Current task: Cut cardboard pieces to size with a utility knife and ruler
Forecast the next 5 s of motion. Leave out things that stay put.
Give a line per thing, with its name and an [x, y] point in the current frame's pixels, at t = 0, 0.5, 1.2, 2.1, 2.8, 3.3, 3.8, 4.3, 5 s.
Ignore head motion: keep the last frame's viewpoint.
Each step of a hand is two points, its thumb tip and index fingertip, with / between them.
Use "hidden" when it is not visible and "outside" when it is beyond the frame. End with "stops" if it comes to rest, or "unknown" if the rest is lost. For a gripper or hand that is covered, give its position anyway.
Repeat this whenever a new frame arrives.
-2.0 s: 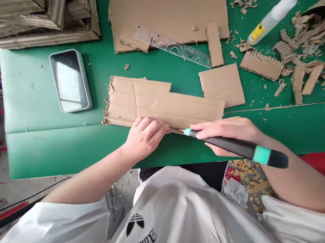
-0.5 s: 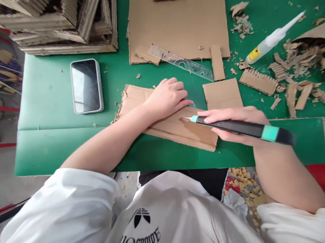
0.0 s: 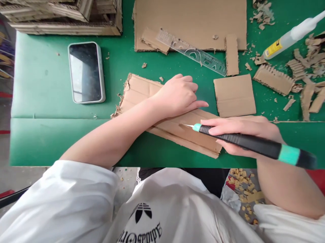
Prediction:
black and teal utility knife: [249, 142] [229, 157] [238, 157] [263, 163] [272, 162] [293, 164] [275, 161] [263, 161] [298, 168]
left hand: [207, 104]/[188, 105] [204, 96]/[183, 103] [202, 96]/[185, 104] [199, 96]/[183, 104] [198, 96]/[182, 105] [197, 95]/[180, 105] [198, 95]/[181, 105] [197, 95]/[181, 106] [195, 92]/[178, 104]
right hand: [218, 142]/[208, 135] [210, 149]/[195, 143] [218, 151]/[203, 142] [240, 154]/[225, 147] [248, 157]/[236, 149] [266, 162]/[258, 151] [243, 161]/[241, 147] [237, 158]/[228, 147] [269, 167]/[263, 156]

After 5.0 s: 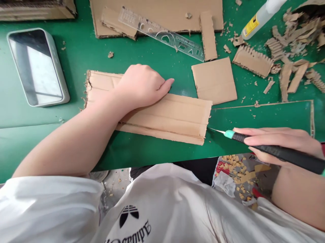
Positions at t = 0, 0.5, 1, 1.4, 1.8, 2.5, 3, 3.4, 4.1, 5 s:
black and teal utility knife: [274, 150] [263, 140] [236, 126] outside [215, 93] [219, 100] [209, 97] [207, 98] [196, 96] [190, 96]
long notched cardboard strip: [147, 109] [149, 94] [132, 25] [138, 80] [135, 82] [137, 86] [128, 92] stops
square cardboard piece: [214, 82] [214, 82] [214, 82] [214, 82] [213, 78] [187, 97] [182, 102] [183, 102] [179, 103] [176, 103]
left hand: [172, 81]/[157, 97] [155, 32]/[134, 70] unknown
right hand: [250, 152]/[242, 141] [267, 142]/[269, 130] [249, 129]/[243, 111] outside/[324, 120] [200, 104]/[225, 78] [197, 104]/[206, 84] [196, 103]/[199, 90] [198, 102]/[201, 93] [192, 100]/[192, 75] [191, 100]/[192, 75]

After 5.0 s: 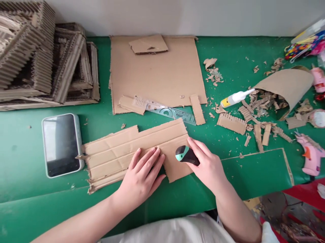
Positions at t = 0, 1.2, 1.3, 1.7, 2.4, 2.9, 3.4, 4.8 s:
black and teal utility knife: [187, 155] [188, 153] [188, 153] [188, 153] [189, 152] [261, 201] [189, 207] [161, 205]
square cardboard piece: [176, 159] [173, 159] [173, 159] [173, 159] [170, 164] [173, 166] [163, 167] [159, 165]
left hand: [162, 172]/[166, 157] [164, 173]/[165, 156] [164, 173]/[165, 157] [169, 182]/[169, 159] [183, 181]/[174, 157] [182, 179]/[176, 153] [173, 170]/[178, 154] [173, 169]/[177, 160]
right hand: [188, 157]/[187, 138] [186, 156]/[187, 138] [187, 156]/[186, 138] [187, 157]/[186, 137] [185, 156]/[186, 136] [247, 179]/[222, 155] [167, 195]/[171, 170] [147, 185]/[152, 187]

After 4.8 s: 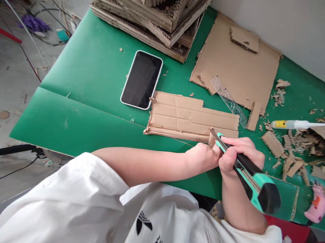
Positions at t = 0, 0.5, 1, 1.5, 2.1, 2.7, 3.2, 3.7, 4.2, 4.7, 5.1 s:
black and teal utility knife: [243, 167] [245, 164] [257, 176] outside [253, 168] [250, 169] [248, 165] [300, 175] [323, 183] [307, 173] [304, 172]
long notched cardboard strip: [192, 120] [192, 120] [192, 120] [192, 120] [193, 120] [192, 120] [192, 120] [195, 125] [195, 125] [194, 129] [198, 125]
square cardboard piece: [219, 142] [219, 143] [223, 144] [255, 160] [262, 161] stops
clear plastic ruler: [229, 101] [229, 101] [229, 101] [229, 101] [229, 101] [229, 101] [229, 101] [233, 103] [232, 87] [200, 152] [206, 144]
left hand: [214, 152]/[215, 148] [216, 152]/[222, 146] [216, 153]/[222, 143] [245, 171]/[244, 160] [202, 129]/[203, 127] [206, 133]/[208, 130] [204, 132]/[207, 129] [218, 101]/[227, 92] [219, 74]/[221, 73] [198, 144]/[201, 141] [200, 148]/[205, 135]
right hand: [225, 149]/[230, 153] [227, 144]/[231, 147] [242, 150]/[241, 152] outside [241, 150]/[242, 143] [239, 151]/[242, 147] [236, 148]/[237, 143] outside/[291, 156] outside [310, 159]/[313, 155] [304, 158]/[305, 151]

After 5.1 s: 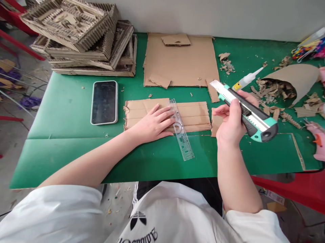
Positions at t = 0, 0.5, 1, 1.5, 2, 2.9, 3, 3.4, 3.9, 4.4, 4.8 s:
black and teal utility knife: [245, 111] [223, 117] [230, 127] [214, 136] [207, 136] [198, 141] [202, 140] [200, 141] [196, 143] [196, 145] [197, 147]
left hand: [173, 135]/[175, 123] [185, 137]/[181, 118] stops
right hand: [236, 99]/[238, 94] [213, 106]/[210, 102] [214, 118]/[215, 116] [196, 127]/[200, 122] [189, 129]/[197, 124] [189, 131]/[190, 127] [190, 130]/[190, 127] [190, 131]/[191, 128] [188, 133]/[188, 130] [188, 135]/[188, 132] [188, 136]/[189, 132]

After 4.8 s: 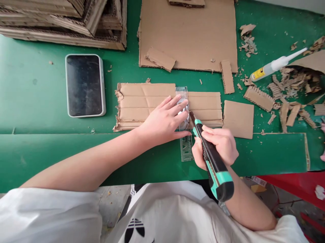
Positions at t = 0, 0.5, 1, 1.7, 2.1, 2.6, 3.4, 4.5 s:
black and teal utility knife: [211, 155] [211, 158] [210, 160] [211, 163] [211, 162] [215, 163] [215, 163] [231, 142]
clear plastic ruler: [184, 124] [184, 123] [184, 123] [184, 123] [184, 123] [184, 123] [181, 122] [160, 72]
left hand: [189, 132]/[188, 115] [188, 132]/[188, 115] [188, 133]/[187, 115] [189, 132]/[187, 115] [188, 132]/[186, 115] [189, 132]/[187, 115] [185, 131]/[184, 111] [181, 115]/[187, 114]
right hand: [198, 138]/[202, 135] [199, 141]/[200, 138] [197, 142]/[200, 139] [199, 143]/[202, 142] [199, 143]/[202, 141] [201, 144]/[203, 140] [200, 144]/[204, 142] [206, 123]/[208, 120]

